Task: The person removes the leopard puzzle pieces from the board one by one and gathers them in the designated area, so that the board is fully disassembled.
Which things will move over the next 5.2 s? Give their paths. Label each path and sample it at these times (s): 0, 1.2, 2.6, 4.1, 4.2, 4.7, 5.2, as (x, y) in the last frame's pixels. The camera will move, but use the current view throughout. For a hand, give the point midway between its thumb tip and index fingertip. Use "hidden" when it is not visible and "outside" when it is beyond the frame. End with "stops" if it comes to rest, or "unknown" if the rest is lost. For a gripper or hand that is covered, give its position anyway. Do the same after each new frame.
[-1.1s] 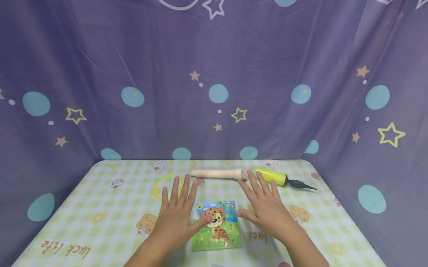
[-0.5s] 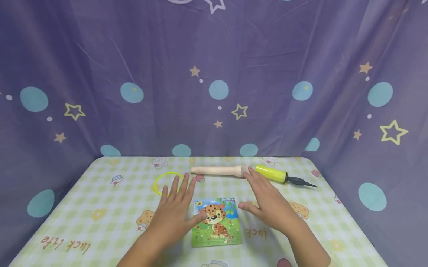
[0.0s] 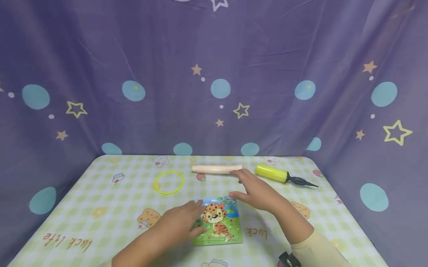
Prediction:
puzzle corner piece with sky and yellow flower: (205, 203) (202, 205) (244, 200) hidden hidden hidden hidden
left hand: (201, 219) (200, 240) stops
right hand: (223, 184) (199, 208) (236, 196) (205, 211) (206, 212) (206, 211) (207, 205)

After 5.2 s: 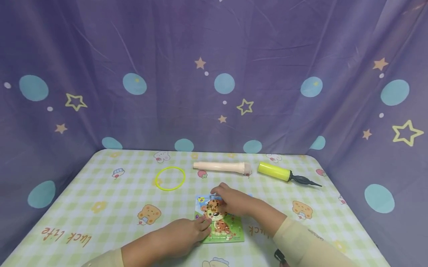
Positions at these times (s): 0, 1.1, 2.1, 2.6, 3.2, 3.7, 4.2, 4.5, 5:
puzzle edge piece with leopard forehead: (215, 200) (253, 194) (264, 199) (263, 200) (264, 201) hidden hidden hidden hidden
right hand: (209, 203) (246, 190) (256, 196) (256, 196) (253, 195) (219, 204) (221, 210) (221, 209) (222, 198)

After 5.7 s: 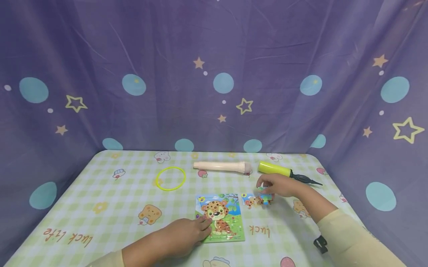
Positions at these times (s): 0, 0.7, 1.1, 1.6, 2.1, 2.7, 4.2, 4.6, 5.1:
puzzle corner piece with sky and tree: (265, 197) (282, 200) stops
puzzle edge piece with blue bush and grass: (233, 213) (233, 213) (233, 213) (233, 213) (233, 213) (230, 213) (240, 207) (262, 204) (279, 214)
right hand: (255, 189) (272, 196) (272, 196) (255, 192) (223, 217) (221, 220) (237, 206) (256, 202) (272, 209)

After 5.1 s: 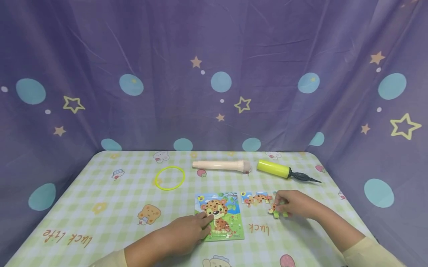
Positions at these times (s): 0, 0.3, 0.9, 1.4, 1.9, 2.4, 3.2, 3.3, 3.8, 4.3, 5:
puzzle piece with leopard face: (217, 212) (217, 212) (217, 212) (217, 212) (217, 212) (217, 212) (217, 211) (217, 211) (218, 207) (248, 197) (266, 213)
right hand: (271, 207) (276, 210) (279, 207) (270, 203) (222, 204) (212, 214) (211, 212) (211, 210) (213, 207) (241, 190) (259, 208)

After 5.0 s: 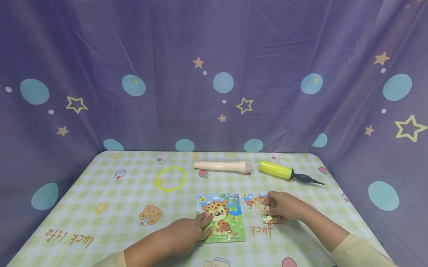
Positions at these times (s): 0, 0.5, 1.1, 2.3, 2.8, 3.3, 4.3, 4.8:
puzzle edge piece with leopard cheek and purple flower: (203, 210) (203, 210) (203, 210) (206, 212) (235, 196) (252, 214) (253, 215) hidden
right hand: (261, 209) (260, 209) (218, 206) (207, 203) (230, 193) (246, 208) (244, 203) (227, 227)

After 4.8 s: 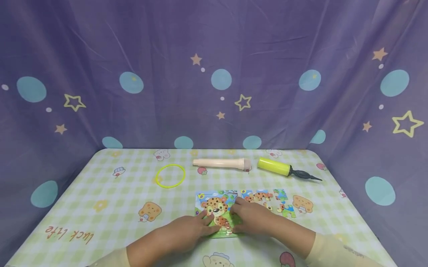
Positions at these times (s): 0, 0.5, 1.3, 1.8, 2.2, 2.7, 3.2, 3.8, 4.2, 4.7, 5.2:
puzzle corner piece with green grass: (232, 226) (231, 224) (248, 220) (284, 223) (297, 231) (296, 232) (295, 228) stops
right hand: (226, 223) (226, 225) (241, 211) (273, 213) (286, 221) (288, 222) (265, 208) (219, 214) (216, 229) stops

